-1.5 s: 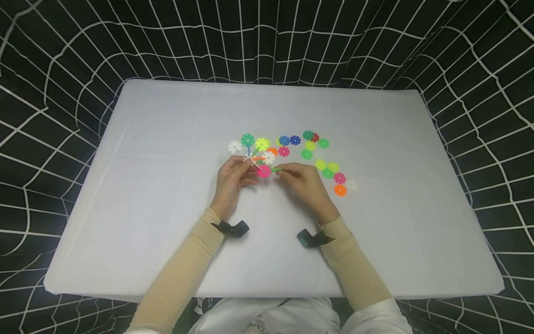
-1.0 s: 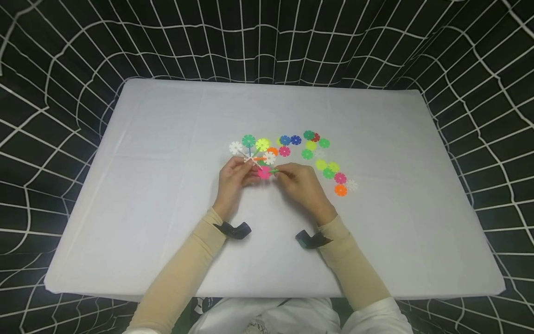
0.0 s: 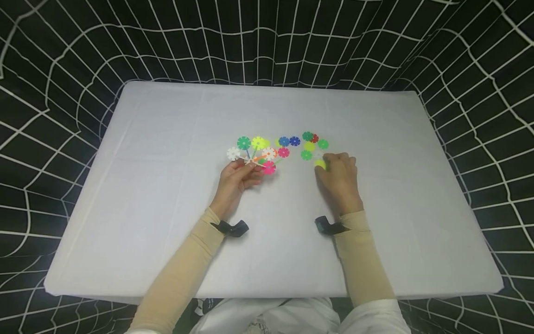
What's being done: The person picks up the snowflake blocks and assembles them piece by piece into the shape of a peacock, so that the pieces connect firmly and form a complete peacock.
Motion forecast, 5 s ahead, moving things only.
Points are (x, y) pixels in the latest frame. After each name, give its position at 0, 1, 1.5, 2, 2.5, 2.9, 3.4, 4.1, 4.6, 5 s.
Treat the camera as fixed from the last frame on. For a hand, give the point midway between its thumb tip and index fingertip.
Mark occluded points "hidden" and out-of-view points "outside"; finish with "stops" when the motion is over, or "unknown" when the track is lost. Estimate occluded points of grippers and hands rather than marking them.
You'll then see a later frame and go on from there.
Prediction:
multicolored snowflake block assembly: (253, 156) (253, 155) (254, 156) (254, 156) (254, 157) (254, 156) (253, 155) (249, 149) stops
yellow snowflake block: (320, 164) (285, 169) (284, 168) (283, 168) (280, 169) (275, 175) (275, 175) (268, 166) stops
green snowflake block: (306, 155) (306, 155) (306, 155) (306, 155) (306, 155) (306, 155) (306, 155) (301, 153) (275, 140) (275, 140)
left hand: (256, 165) (257, 166) (258, 167) (258, 166) (260, 169) (257, 165) (256, 164) (251, 156) stops
right hand: (327, 162) (291, 170) (291, 171) (290, 172) (287, 173) (283, 178) (315, 152) (303, 152) (281, 141) (280, 143)

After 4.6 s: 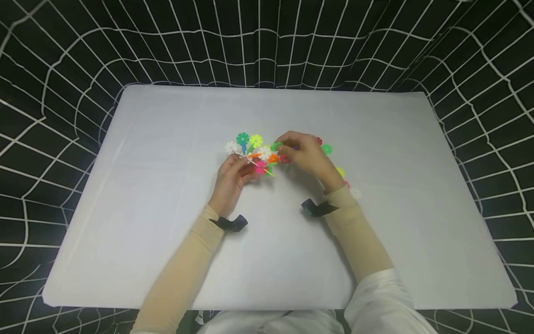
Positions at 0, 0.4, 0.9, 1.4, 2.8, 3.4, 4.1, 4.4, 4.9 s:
yellow snowflake block: (269, 173) (268, 171) (268, 171) (268, 172) (269, 175) (270, 178) (267, 182) (262, 181) (252, 184)
green snowflake block: (276, 147) (276, 148) (275, 149) (274, 151) (276, 152) (279, 155) (279, 161) (276, 163) (267, 167)
pink snowflake block: (284, 159) (284, 159) (284, 159) (284, 159) (286, 161) (284, 149) (276, 154) (273, 156) (265, 160)
right hand: (283, 147) (282, 149) (282, 150) (280, 152) (289, 163) (289, 149) (282, 154) (279, 156) (272, 160)

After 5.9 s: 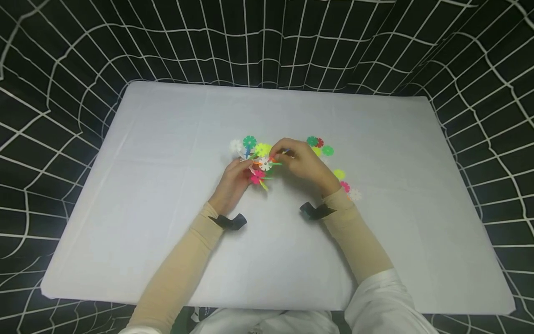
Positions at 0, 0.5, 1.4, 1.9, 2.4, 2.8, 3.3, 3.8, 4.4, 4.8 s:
multicolored snowflake block assembly: (255, 160) (249, 160) (245, 155) (246, 155) (246, 157) (242, 161) (239, 162) (243, 165) (247, 174) (248, 175)
yellow snowflake block: (264, 186) (270, 179) (269, 170) (270, 171) (271, 173) (263, 177) (260, 177) (254, 188) (240, 199) (241, 201)
green snowflake block: (276, 164) (272, 158) (265, 146) (267, 148) (267, 150) hidden hidden hidden hidden hidden
pink snowflake block: (272, 159) (264, 149) (257, 143) (259, 144) (259, 145) (255, 149) (253, 151) (258, 158) (261, 176) (262, 179)
orange snowflake block: (276, 160) (276, 160) (274, 151) (270, 153) (268, 156) (263, 161) (259, 163) (261, 173) (253, 190) (254, 193)
left hand: (259, 160) (258, 164) (251, 155) (253, 156) (254, 158) (253, 157) (252, 156) (245, 150) (254, 156) (257, 163)
right hand: (278, 157) (289, 149) (279, 154) (277, 156) (275, 158) (271, 164) (266, 166) (275, 169) (295, 151) (288, 154)

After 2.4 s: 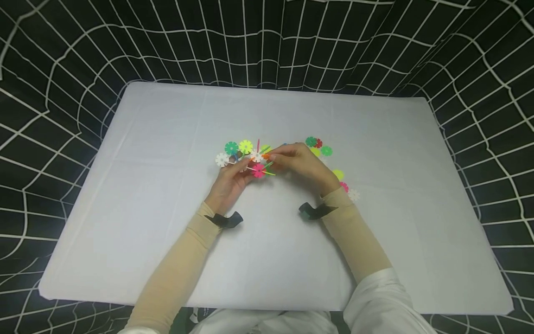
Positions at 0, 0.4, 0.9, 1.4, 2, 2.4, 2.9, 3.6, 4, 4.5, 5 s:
multicolored snowflake block assembly: (245, 158) (240, 161) (238, 163) (242, 165) (246, 174) stops
yellow snowflake block: (270, 173) (262, 177) (259, 177) (253, 188) (239, 199) (240, 202) (241, 201) (240, 203) stops
pink snowflake block: (258, 146) (254, 150) (252, 151) (257, 158) (260, 176) (261, 179) (261, 179) (263, 183) stops
orange snowflake block: (267, 157) (262, 162) (258, 163) (259, 173) (251, 191) (253, 193) (254, 193) (254, 197) stops
light blue snowflake block: hidden (285, 146) (285, 146) (285, 146) (286, 148) (282, 152) (264, 159) (264, 160) (261, 163) stops
left hand: (252, 158) (251, 157) (250, 157) (244, 150) (253, 156) (256, 163) (257, 165) stops
right hand: (274, 158) (270, 165) (265, 166) (273, 169) (294, 151) (287, 154) (272, 158) (270, 160) (268, 163) stops

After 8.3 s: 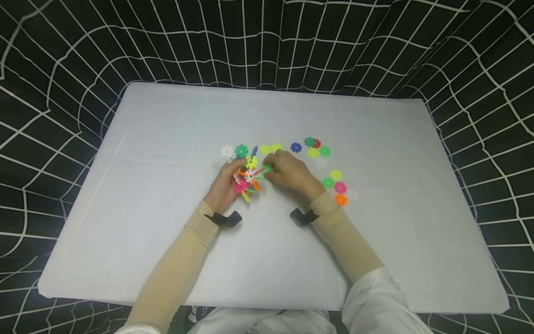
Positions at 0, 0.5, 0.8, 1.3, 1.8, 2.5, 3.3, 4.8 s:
green snowflake block: (267, 169) (262, 157) (260, 160) (259, 163) (260, 159) (258, 158) (258, 157) (255, 154)
yellow snowflake block: (276, 148) (276, 148) (276, 148) (276, 148) (277, 150) (278, 153) (286, 161) (258, 161)
right hand: (270, 171) (266, 159) (264, 162) (263, 163) (273, 155) (284, 155) (287, 163) (264, 164)

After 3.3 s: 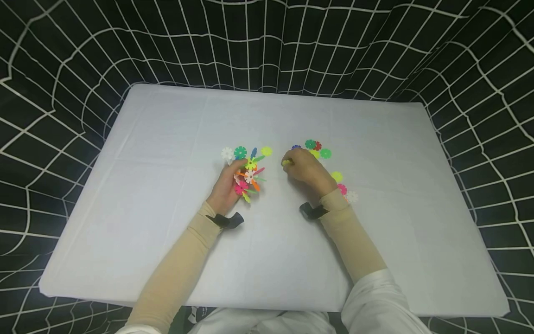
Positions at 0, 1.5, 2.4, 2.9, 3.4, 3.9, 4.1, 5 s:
yellow snowflake block: (246, 198) (248, 196) (245, 197) (245, 198) (242, 199) (240, 200) (238, 201) (238, 207)
pink snowflake block: (259, 172) hidden (260, 174) (262, 175) (262, 177) (259, 181) (258, 182) (259, 189)
orange snowflake block: (255, 186) (256, 184) (255, 187) (254, 188) (253, 190) (250, 193) (249, 195) (249, 200)
light blue snowflake block: (254, 152) (251, 150) (251, 152) (252, 152) (255, 155) (257, 157) (258, 159) (261, 166)
green snowflake block: (259, 159) (257, 155) hidden hidden hidden (261, 163) (262, 165) (264, 173)
yellow snowflake block: (287, 162) (259, 162) (258, 164) (259, 166) (259, 169) (260, 172) (260, 174) hidden
right hand: (288, 165) (265, 165) (264, 167) (264, 168) (264, 171) (274, 165) (288, 153) (300, 149)

